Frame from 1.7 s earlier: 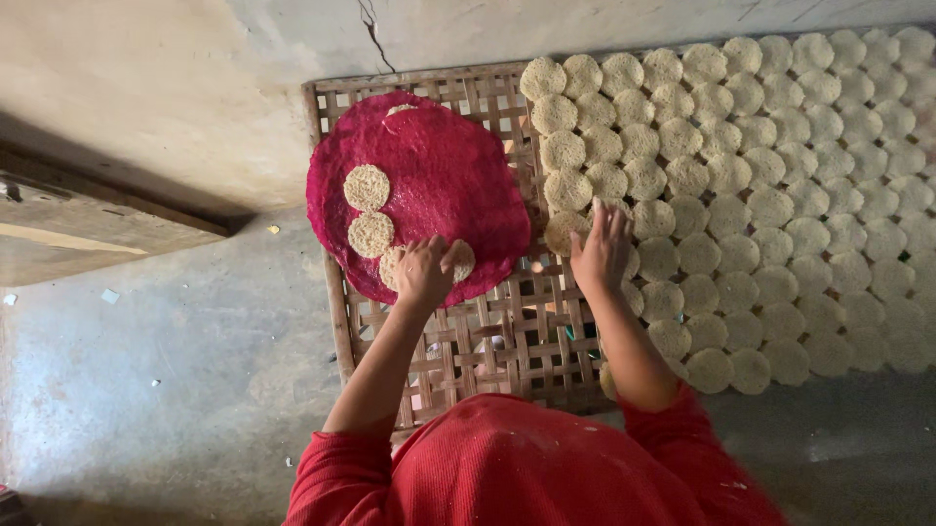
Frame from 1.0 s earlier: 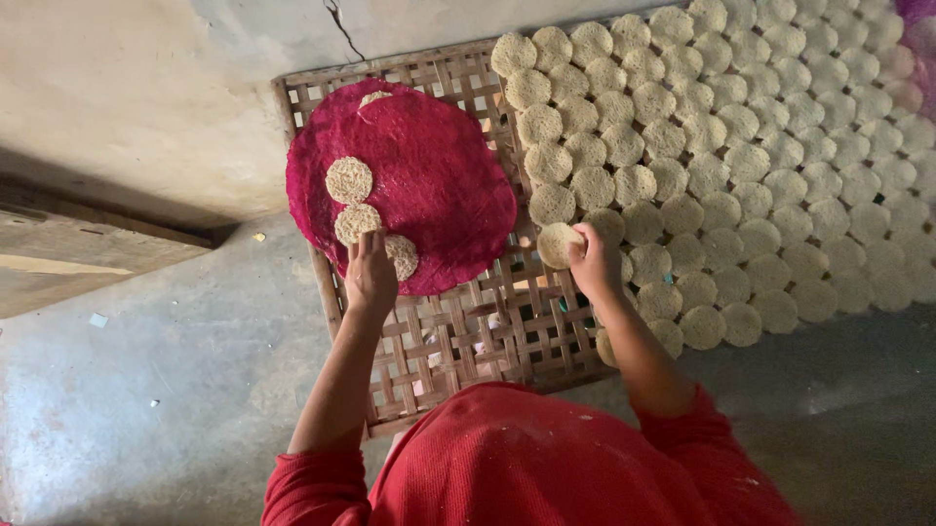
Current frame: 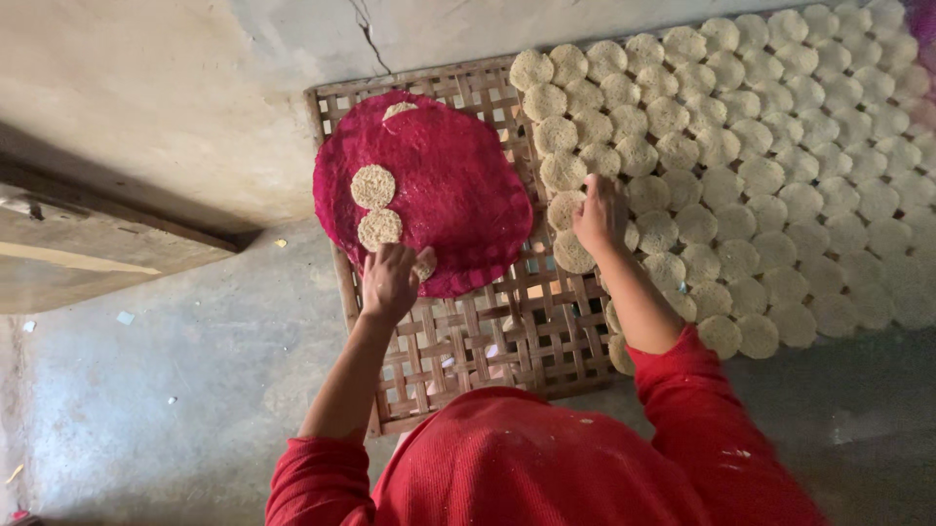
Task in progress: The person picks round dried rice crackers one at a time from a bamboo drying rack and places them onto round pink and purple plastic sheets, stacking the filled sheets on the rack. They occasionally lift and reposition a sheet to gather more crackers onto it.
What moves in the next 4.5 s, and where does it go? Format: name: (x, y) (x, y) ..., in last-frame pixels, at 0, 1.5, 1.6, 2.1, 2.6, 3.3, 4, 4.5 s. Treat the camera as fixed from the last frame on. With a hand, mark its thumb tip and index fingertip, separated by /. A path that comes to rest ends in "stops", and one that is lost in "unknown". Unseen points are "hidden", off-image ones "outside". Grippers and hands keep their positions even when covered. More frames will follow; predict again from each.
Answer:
round pink plastic sheet: (427, 194) (460, 214) (462, 229) (465, 229) (438, 248) (441, 247) (459, 237) (456, 251)
round rice cracker: (421, 263) (583, 291) stops
round rice cracker: (379, 229) (434, 262) (438, 273) (493, 280) (550, 287) (596, 327) stops
round rice cracker: (373, 187) (373, 187) (373, 187) (414, 259) (390, 281) (405, 278) (621, 356) (583, 366)
left hand: (411, 275)/(412, 259) (428, 272)/(416, 260) (438, 288)/(425, 275) (395, 270)/(380, 263) (369, 293)/(368, 274) (387, 286)/(391, 278) (397, 268)/(398, 268) (403, 275)/(407, 267)
right hand: (581, 202)/(588, 181) (452, 284)/(453, 269) (445, 282)/(444, 270) (435, 292)/(440, 275) (571, 284)/(566, 281) (597, 329)/(612, 308) (621, 362)/(621, 353) (591, 369)/(608, 356)

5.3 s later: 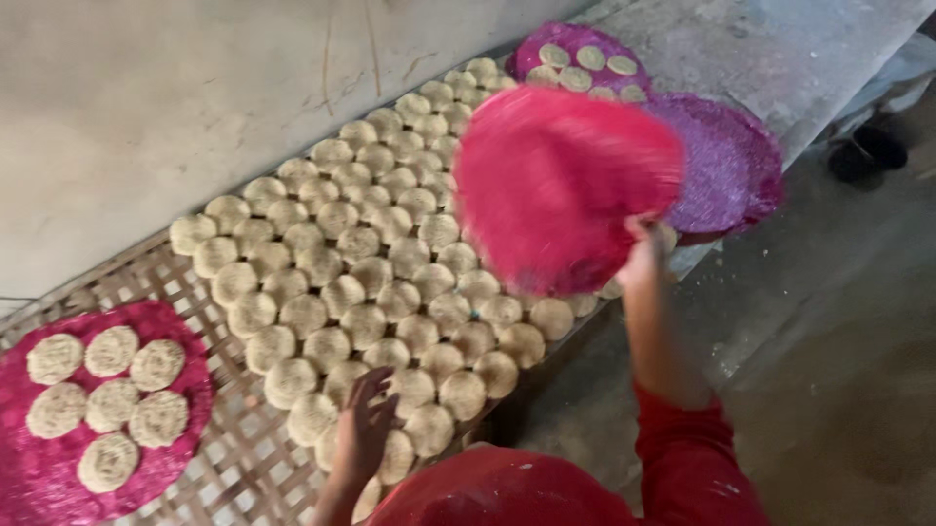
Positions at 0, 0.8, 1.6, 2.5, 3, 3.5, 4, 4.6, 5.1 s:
round pink plastic sheet: (99, 412) (99, 412) (99, 412) (99, 412) (99, 412) (200, 387) (203, 381) (182, 420) (196, 421)
round rice cracker: (156, 364) (156, 364) (149, 360) (199, 320) (176, 255) (150, 256) stops
round rice cracker: (54, 358) (54, 358) (54, 358) (54, 358) (54, 358) (54, 358) (49, 357) (160, 316) (173, 283)
round rice cracker: (111, 351) (111, 351) (111, 351) (111, 351) (111, 351) (111, 351) (111, 351) (111, 351) (58, 386)
left hand: (397, 400)/(394, 370) (296, 438)/(281, 423) outside (139, 497)/(123, 476) (133, 495)/(120, 482) (72, 390)/(24, 387) (66, 379)/(59, 371) outside (104, 384)/(67, 382)

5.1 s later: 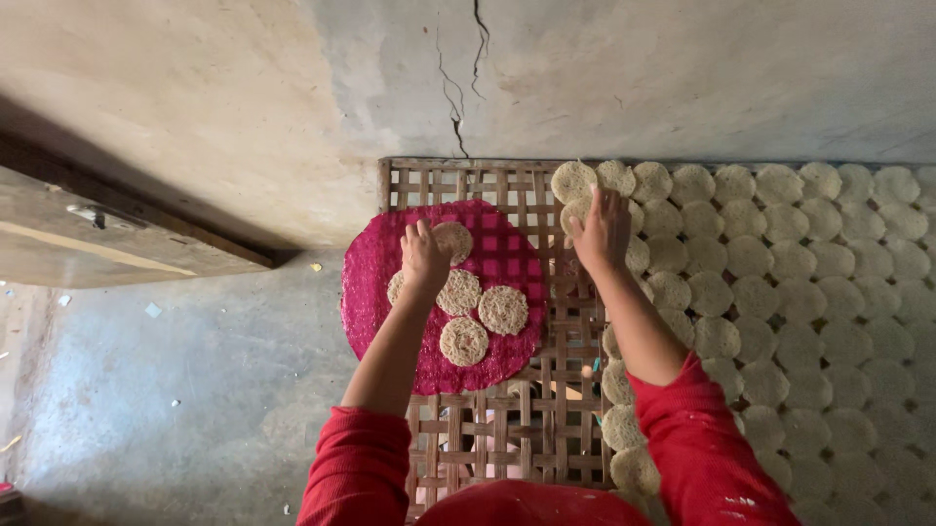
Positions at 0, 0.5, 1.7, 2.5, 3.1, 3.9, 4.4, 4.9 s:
round rice cracker: (452, 243) (480, 243) (579, 258) stops
round rice cracker: (502, 310) (502, 310) (515, 335) (526, 378) (582, 291) stops
round rice cracker: (464, 340) (464, 340) (464, 340) (464, 340) (422, 376) (455, 430) (525, 366) (585, 327)
left hand: (446, 245)/(425, 225) (468, 259)/(453, 246) (520, 333)/(511, 297) (492, 370)/(482, 350) (424, 372)/(402, 342) (442, 425)/(442, 415) (496, 406)/(489, 378) (382, 337)/(337, 333)
right hand: (571, 218)/(587, 192) (478, 250)/(477, 245) (584, 248)/(592, 234) (542, 373)/(539, 366) (583, 284)/(594, 268) (481, 378)/(470, 359) (532, 352)/(526, 347) (593, 319)/(604, 296)

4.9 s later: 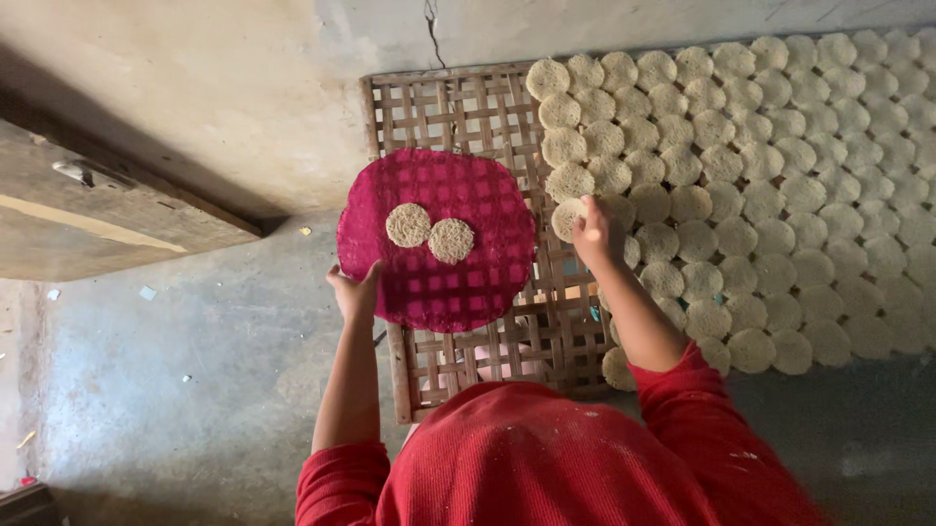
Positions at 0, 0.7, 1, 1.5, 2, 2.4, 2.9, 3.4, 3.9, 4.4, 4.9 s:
round pink plastic sheet: (436, 240) (448, 268) (451, 286) (438, 301) (438, 301) (438, 301) (438, 301) (438, 301) (438, 301) (449, 278) (819, 318)
round rice cracker: (408, 225) (446, 240) (479, 267) (566, 268) (577, 262) stops
round rice cracker: (450, 240) (462, 276) (456, 283) (445, 296) (452, 295) (444, 323) (490, 317) (575, 299) (586, 304) stops
left hand: (382, 256)/(338, 262) (405, 268)/(425, 253) (418, 283)/(435, 266) (372, 300)/(331, 281) (449, 301)/(435, 268) (445, 328)/(444, 315) (491, 337)/(486, 323) (500, 355)/(501, 332) (513, 347)/(497, 314) (500, 306)/(467, 285) (762, 320)/(769, 303)
right hand: (577, 214)/(585, 190) (500, 227)/(492, 227) (473, 252)/(472, 245) (571, 263)/(574, 248) (515, 274)/(505, 255) (485, 285)/(468, 274) (509, 300)/(489, 311) (578, 302)/(589, 275) (559, 331)/(566, 304) (670, 391)/(676, 374) (849, 434)/(866, 403)

